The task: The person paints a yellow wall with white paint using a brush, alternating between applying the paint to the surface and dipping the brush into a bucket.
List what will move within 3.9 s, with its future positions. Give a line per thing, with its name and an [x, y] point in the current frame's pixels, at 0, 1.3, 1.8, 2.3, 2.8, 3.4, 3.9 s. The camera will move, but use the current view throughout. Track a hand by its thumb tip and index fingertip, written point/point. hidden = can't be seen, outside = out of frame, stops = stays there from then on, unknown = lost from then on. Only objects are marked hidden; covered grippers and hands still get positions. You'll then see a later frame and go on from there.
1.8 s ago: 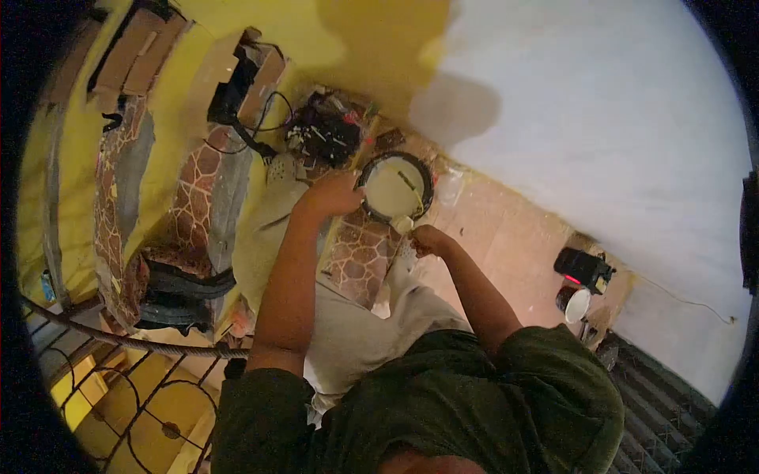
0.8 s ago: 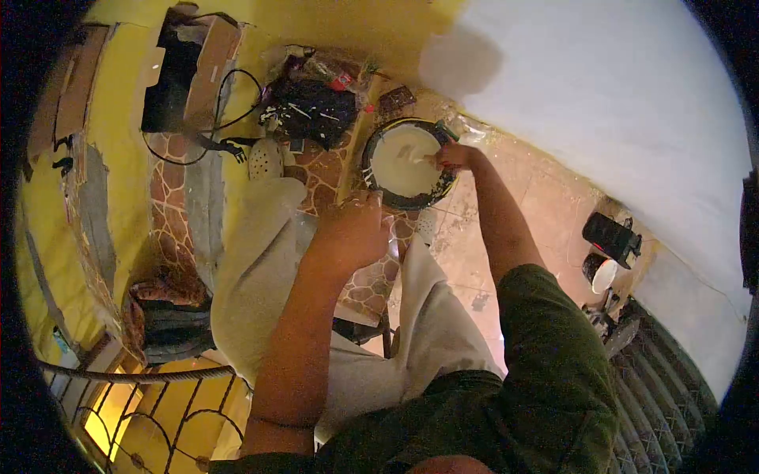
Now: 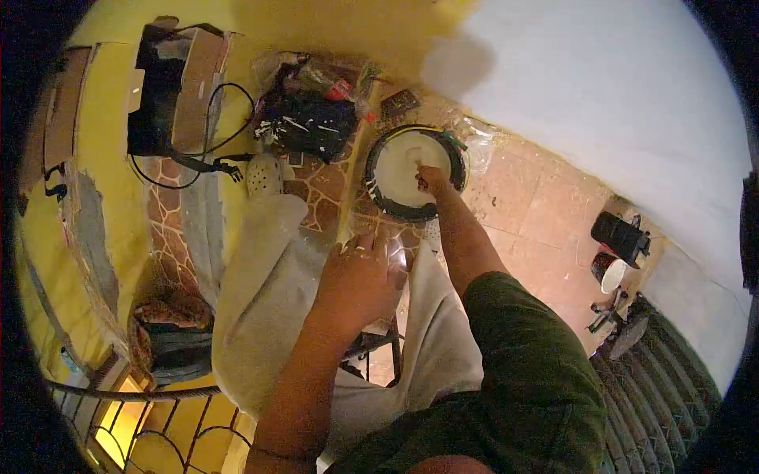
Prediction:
paintbrush with yellow and red handle: [417, 165] [404, 206] [396, 193] [580, 264] hidden hidden hidden
left hand: [390, 269]/[378, 242] [387, 278]/[370, 245] [369, 248]/[352, 228] [530, 303]/[507, 250] unknown
right hand: [418, 164]/[416, 168] [408, 204]/[410, 199] [417, 207]/[414, 218] [552, 391]/[530, 358] unknown

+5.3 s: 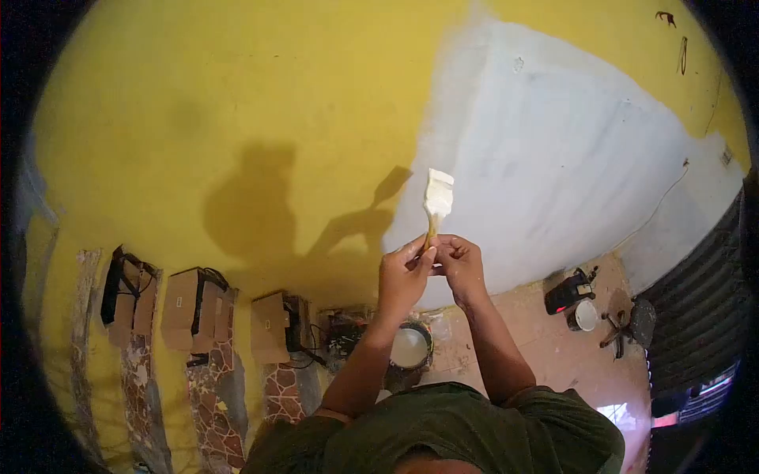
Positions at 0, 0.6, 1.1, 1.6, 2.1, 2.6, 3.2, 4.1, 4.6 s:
paintbrush with yellow and red handle: [435, 211] [440, 198] [454, 64] [456, 136] outside [476, 139] [448, 29] [458, 12] [428, 212]
left hand: [433, 250]/[431, 237] [441, 239]/[435, 224] [428, 214]/[428, 202] [451, 213]/[453, 200] [463, 218]/[465, 205] [473, 224]/[475, 211] [458, 236]/[460, 222] [455, 243]/[456, 231] [429, 249]/[426, 241]
right hand: [436, 240]/[428, 242] [440, 213]/[434, 230] [450, 77]/[441, 91] [451, 137]/[453, 145] [488, 16]/[495, 20] [474, 141]/[479, 148] [449, 64]/[448, 65] outside/[452, 8] [426, 212]/[424, 230]

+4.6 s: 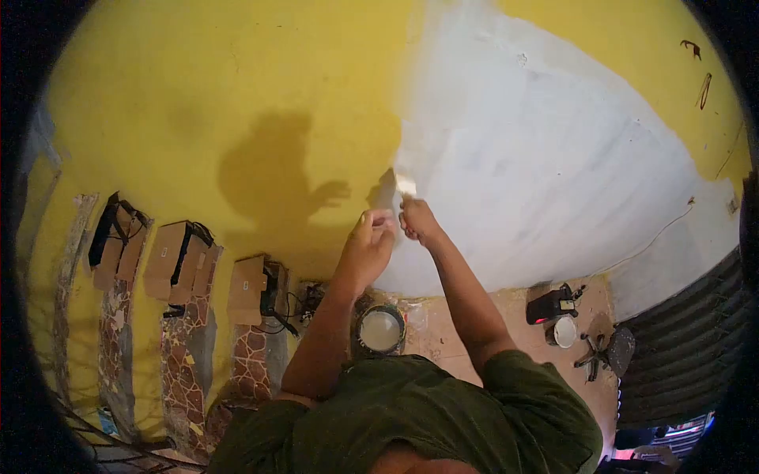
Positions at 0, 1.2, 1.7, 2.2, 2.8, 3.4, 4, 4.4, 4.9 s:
paintbrush with yellow and red handle: [407, 194] [398, 186] [395, 140] [397, 132] [400, 155] [386, 188] [395, 84] [407, 204] [402, 108]
left hand: [393, 228]/[393, 219] [404, 202]/[407, 203] [381, 137]/[384, 139] [395, 152]/[400, 156] [399, 160]/[403, 164] [388, 194]/[395, 211] [398, 103]/[405, 123] [407, 203]/[411, 219] [400, 123]/[407, 139]
right hand: [404, 194]/[400, 211] [439, 218]/[422, 227] [436, 213]/[422, 224] [427, 222]/[414, 232] [423, 229]/[413, 240] [418, 237]/[409, 247] [418, 240]/[409, 249] [426, 239]/[418, 248] [427, 239]/[418, 250]

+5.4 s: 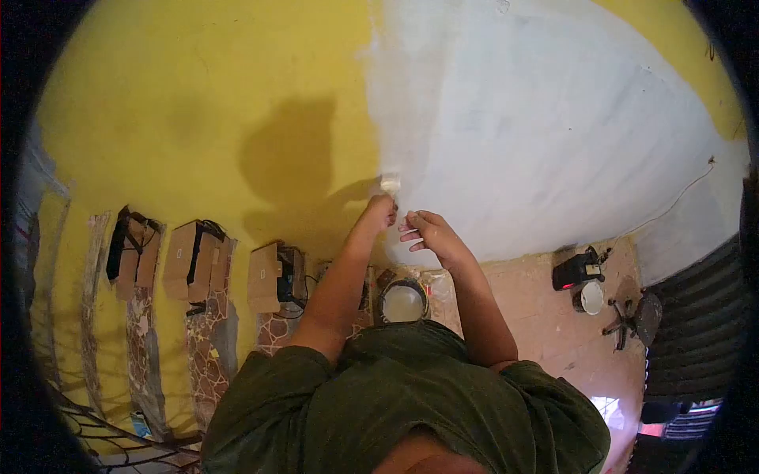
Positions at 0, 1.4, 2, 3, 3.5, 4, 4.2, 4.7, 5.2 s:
paintbrush with yellow and red handle: [390, 192] [414, 170] [412, 169] [389, 197] [385, 54] [385, 156] [391, 119] outside [389, 156]
left hand: [390, 190]/[394, 198] [387, 220]/[389, 237] [378, 198]/[388, 205] [326, 205]/[341, 198] [336, 199]/[354, 193] [347, 187]/[366, 179] [351, 188]/[370, 181] [350, 190]/[373, 185] [355, 199]/[377, 193]
right hand: [410, 214]/[404, 224] [408, 171]/[402, 170] [410, 169]/[406, 186] [385, 196]/[382, 209] [381, 55]/[377, 58] [385, 148]/[384, 164] [388, 118]/[391, 118] outside [380, 160]/[380, 159]

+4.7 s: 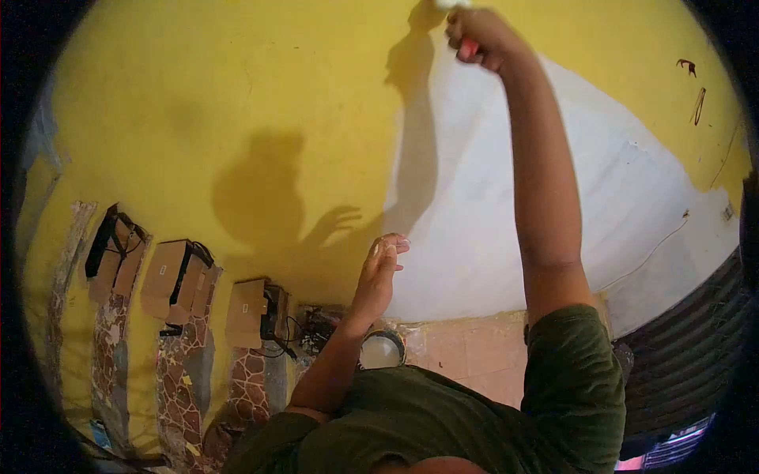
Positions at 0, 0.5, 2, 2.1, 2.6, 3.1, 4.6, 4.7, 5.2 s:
paintbrush with yellow and red handle: [458, 14] [405, 214] [449, 110] [462, 46] [429, 143] [489, 5] [406, 182] [401, 209] [389, 341]
left hand: [390, 246]/[404, 243] [394, 254]/[408, 250] [382, 217]/[388, 209] [388, 220]/[393, 212] [400, 221]/[401, 209] [406, 223]/[409, 213] [374, 233]/[379, 225] [362, 242]/[367, 234] [324, 307]/[328, 311]
right hand: [447, 32]/[447, 31] [396, 217]/[396, 216] [460, 110]/[460, 109] [474, 50]/[474, 51] [426, 161]/[429, 160] [502, 6]/[503, 4] [403, 195]/[406, 191] [399, 224]/[402, 218] [392, 342]/[401, 347]

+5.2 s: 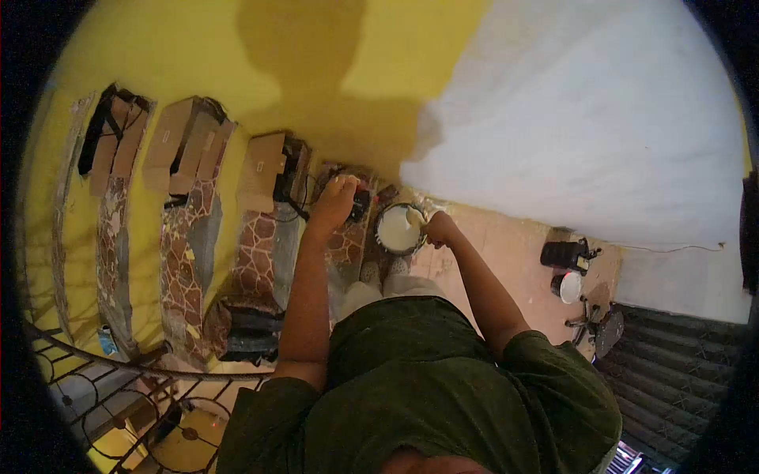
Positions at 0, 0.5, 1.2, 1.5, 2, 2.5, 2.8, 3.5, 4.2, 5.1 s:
paintbrush with yellow and red handle: [420, 225] [408, 248] [400, 235] [399, 226] [401, 220] [393, 250] [386, 233] [392, 245] [425, 186] [565, 152]
left hand: [353, 178]/[357, 182] [361, 228]/[364, 233] [374, 233]/[375, 234] [381, 232]/[383, 236] [383, 236]/[386, 240] [380, 235]/[384, 241] [382, 235]/[385, 240] [381, 234]/[383, 239] [406, 231]/[404, 234] [500, 85]/[499, 82]
right hand: [422, 228]/[432, 236] [408, 249]/[409, 253] [401, 234]/[401, 239] [400, 226]/[401, 230] [400, 220]/[402, 223] [394, 250]/[398, 249] [389, 237]/[391, 238] [399, 245]/[397, 245] [443, 210]/[435, 209] [557, 186]/[554, 166]

